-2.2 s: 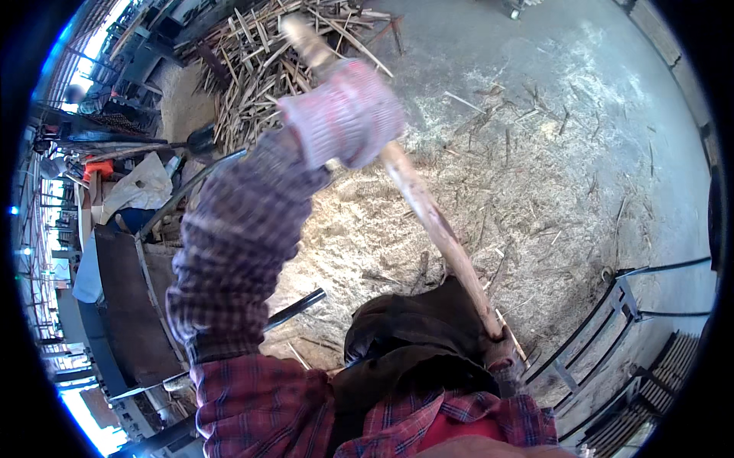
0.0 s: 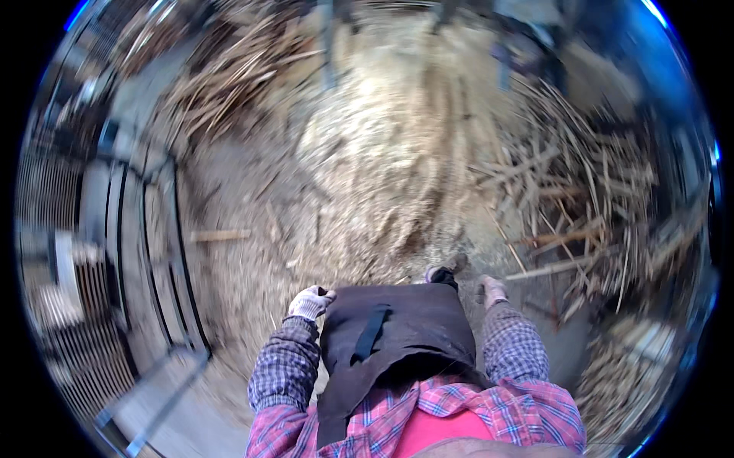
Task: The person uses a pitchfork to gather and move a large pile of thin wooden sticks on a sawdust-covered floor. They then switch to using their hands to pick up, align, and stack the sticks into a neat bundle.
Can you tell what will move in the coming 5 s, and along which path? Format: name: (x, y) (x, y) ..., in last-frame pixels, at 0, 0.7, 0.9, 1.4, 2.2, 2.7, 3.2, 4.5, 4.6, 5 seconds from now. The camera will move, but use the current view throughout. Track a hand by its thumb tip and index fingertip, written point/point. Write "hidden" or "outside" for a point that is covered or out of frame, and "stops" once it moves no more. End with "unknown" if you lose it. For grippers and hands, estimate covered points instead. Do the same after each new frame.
bundle of wooden sticks: (220, 236) (220, 236) (220, 236) (220, 236) (220, 236) (212, 247) (199, 191) (205, 123) (206, 123) (223, 132)
reddish bark slat with thin sticks: hidden hidden hidden hidden hidden hidden (208, 103) (228, 91) (228, 89) (227, 96)
left hand: (335, 296)/(324, 295) (302, 346)/(309, 347) (289, 320)/(295, 322) (235, 262)/(246, 262) (229, 243)/(233, 252) (237, 245)/(237, 253) (204, 210)/(202, 212) (204, 115)/(206, 115) (207, 116)/(208, 114) (241, 129)/(242, 129)
right hand: (477, 278)/(474, 286) (332, 245)/(356, 237) (321, 213)/(339, 206) (286, 165)/(301, 162) (213, 149)/(219, 141) (195, 167)/(194, 158) (216, 107)/(217, 103) (250, 89)/(253, 79) (250, 92)/(254, 81) (251, 96)/(253, 83)

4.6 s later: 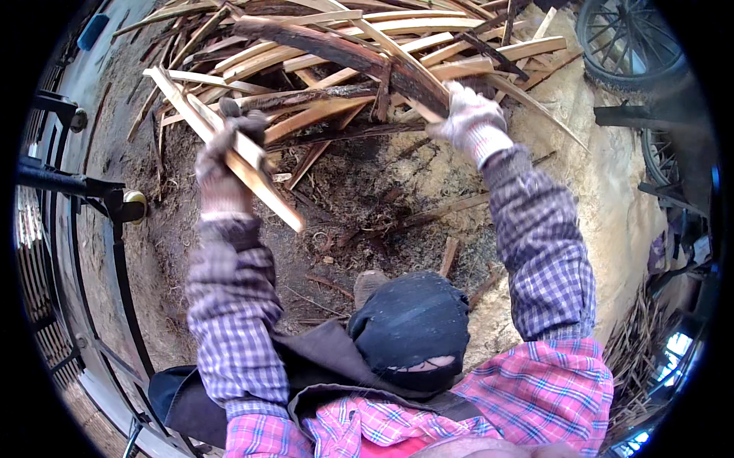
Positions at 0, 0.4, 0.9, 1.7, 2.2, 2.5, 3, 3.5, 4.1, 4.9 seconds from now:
bundle of wooden sticks: (226, 147) (272, 179) (281, 191) (318, 178) (313, 154) (320, 210) (340, 213) (317, 203) (309, 219) (300, 211)
reddish bark slat with thin sticks: (350, 55) (336, 80) (350, 115) (326, 112) (318, 118) (345, 186) (371, 205) (348, 192) (319, 210) (314, 202)
handful of pale curved slats: hidden (344, 39) (344, 39) (344, 39) (344, 39) (344, 39) (344, 39) (344, 39) (344, 39) (318, 73)
left hand: (234, 131)/(241, 118) (332, 201)/(334, 197) (341, 201)/(344, 203) (395, 194)/(385, 174) (386, 163)/(395, 158) (394, 254)/(403, 255) (373, 251)/(401, 241) (385, 264)/(395, 255) (323, 221)/(330, 208) (332, 229)/(336, 223)
right hand: (434, 130)/(454, 98) (441, 159)/(470, 121) (452, 186)/(475, 134) (424, 162)/(444, 134) (403, 174)/(425, 155) (395, 260)/(400, 232) (404, 284)/(408, 243) (398, 275)/(393, 245) (435, 217)/(415, 184) (399, 65)/(390, 30)

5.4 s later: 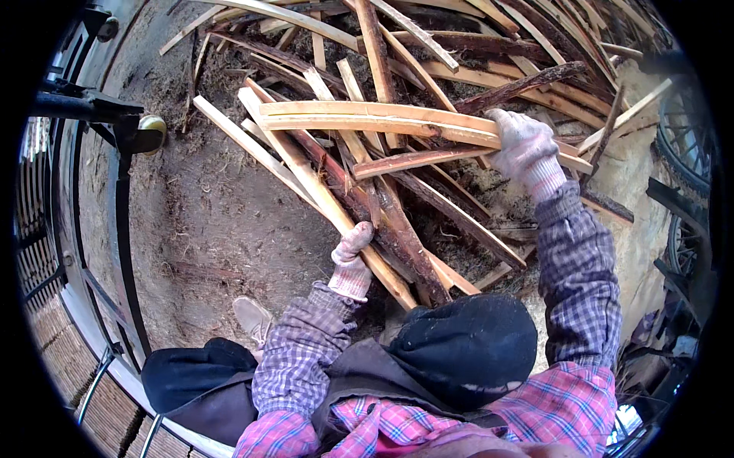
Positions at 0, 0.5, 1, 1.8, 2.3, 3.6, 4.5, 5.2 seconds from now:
bundle of wooden sticks: (342, 200) (346, 202) (352, 192) (339, 181) (350, 181) (370, 203) (368, 209) (355, 203)
reddish bark slat with thin sticks: (361, 197) (370, 195) (369, 179) hidden hidden hidden hidden hidden
handful of pale curved slats: (396, 120) (401, 139) (624, 113) (327, 154) (354, 152) (372, 184) (371, 186) hidden
handful of bark-edged strips: hidden hidden hidden hidden hidden (547, 191) (607, 250) (374, 164)
left hand: (362, 227)/(372, 219) (370, 217)/(377, 207) (373, 211)/(377, 205) (358, 209)/(393, 190) (366, 211)/(381, 198) (327, 211)/(325, 188) (326, 210)/(332, 184) (315, 205)/(314, 182)
right hand: (489, 151)/(499, 125) (517, 195)/(531, 151) (583, 112)/(599, 92) (389, 224)/(424, 168) (371, 71)/(406, 46) (505, 235)/(528, 234) (583, 272)/(604, 248) (534, 265)/(559, 248)

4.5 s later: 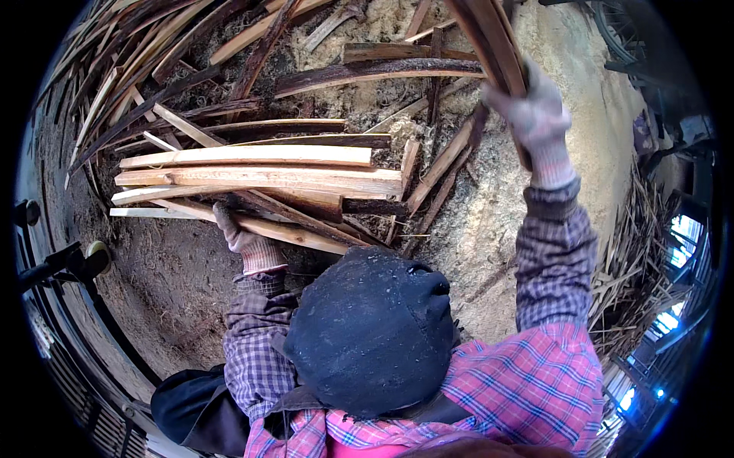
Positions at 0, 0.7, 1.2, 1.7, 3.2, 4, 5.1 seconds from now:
bundle of wooden sticks: (262, 189) (257, 192) hidden hidden (259, 187) (249, 192) (235, 189)
handful of bark-edged strips: (493, 52) (251, 151) hidden hidden hidden hidden hidden
handful of wood scraps and bark slats: (442, 166) (442, 166) (466, 152) (487, 175) (420, 109) (413, 125) (522, 48)
right hand: (484, 93)/(493, 53) (420, 125)/(437, 90) (437, 191)/(474, 161) (507, 238)/(524, 236) (466, 145)/(468, 117) (463, 152)/(455, 95) (498, 78)/(503, 67)

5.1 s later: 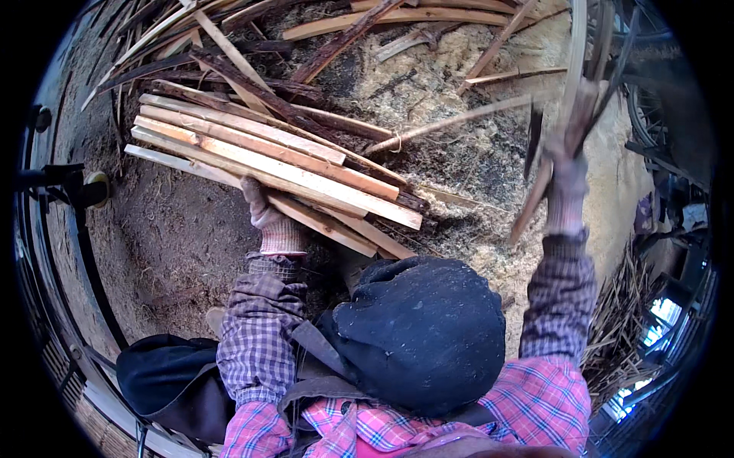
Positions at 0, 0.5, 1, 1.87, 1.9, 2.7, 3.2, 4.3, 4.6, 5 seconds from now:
bundle of wooden sticks: (273, 166) (280, 159) (280, 160) (276, 152) (279, 151) (273, 149) (279, 151) (275, 141) (273, 136) (280, 130)
handful of wood scraps and bark slats: (571, 120) (281, 82) (306, 123) (298, 118) (302, 118) hidden hidden hidden hidden hidden
handful of long dark bark sticks: hidden hidden (522, 35) outside outside (392, 8) (512, 11) (310, 57) (308, 59) (314, 56)
handful of curved bark strips: hidden hidden hidden hidden hidden hidden hidden outside (307, 5) (318, 13)
left hand: (241, 186)/(265, 157) (252, 180)/(276, 148) (242, 196)/(253, 161) (241, 191)/(261, 159) (242, 191)/(262, 160) (243, 184)/(271, 152) (249, 174)/(274, 143) (259, 192)/(276, 162) (252, 183)/(271, 158) (254, 178)/(290, 159)
right hand: (541, 139)/(546, 130) (284, 118)/(319, 89) (485, 66)/(533, 80) (459, 15)/outside (446, 5)/outside (515, 49)/(517, 18) (528, 84)/(548, 52) outside outside (381, 54)/(397, 51)

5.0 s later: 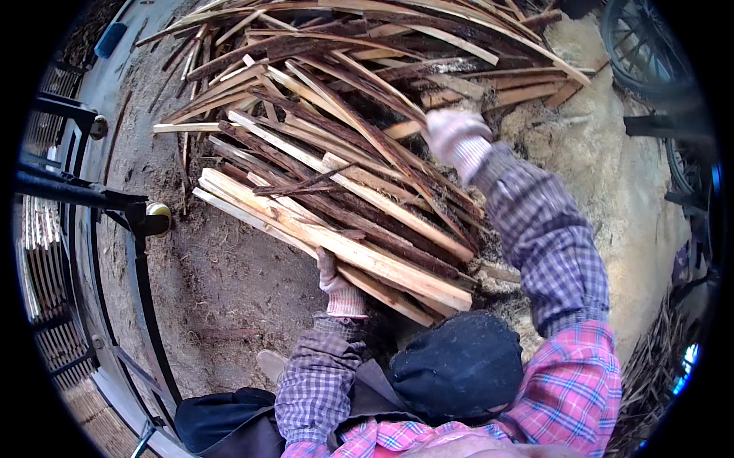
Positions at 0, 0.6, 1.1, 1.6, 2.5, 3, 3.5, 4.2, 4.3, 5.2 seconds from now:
bundle of wooden sticks: (342, 208) (346, 214) (351, 219) (348, 223) (375, 205) (368, 203) (369, 211) (366, 206) stops
handful of long dark bark sticks: (373, 137) (376, 148) (376, 159) (366, 180) hidden hidden hidden hidden hidden hidden
handful of curved bark strips: (373, 86) (388, 95) (485, 79) (492, 78) (497, 104) (509, 126) (518, 194) (595, 249) (614, 193) (397, 156)
left hand: (317, 253)/(349, 235) (317, 264)/(325, 234) (316, 266)/(310, 242) (320, 272)/(306, 255) (352, 237)/(372, 219) (354, 232)/(371, 220) (341, 235)/(362, 215) (335, 233)/(353, 217) (342, 230)/(356, 215) (347, 239)/(366, 222)
right hand: (433, 130)/(448, 126) (463, 153)/(475, 139) (590, 132)/(588, 107) (537, 79)/(540, 54) (516, 155)/(519, 150) (505, 197)/(511, 171) (532, 289)/(553, 267) (540, 332)/(555, 326) (562, 295)/(578, 282) (498, 140)/(503, 97)

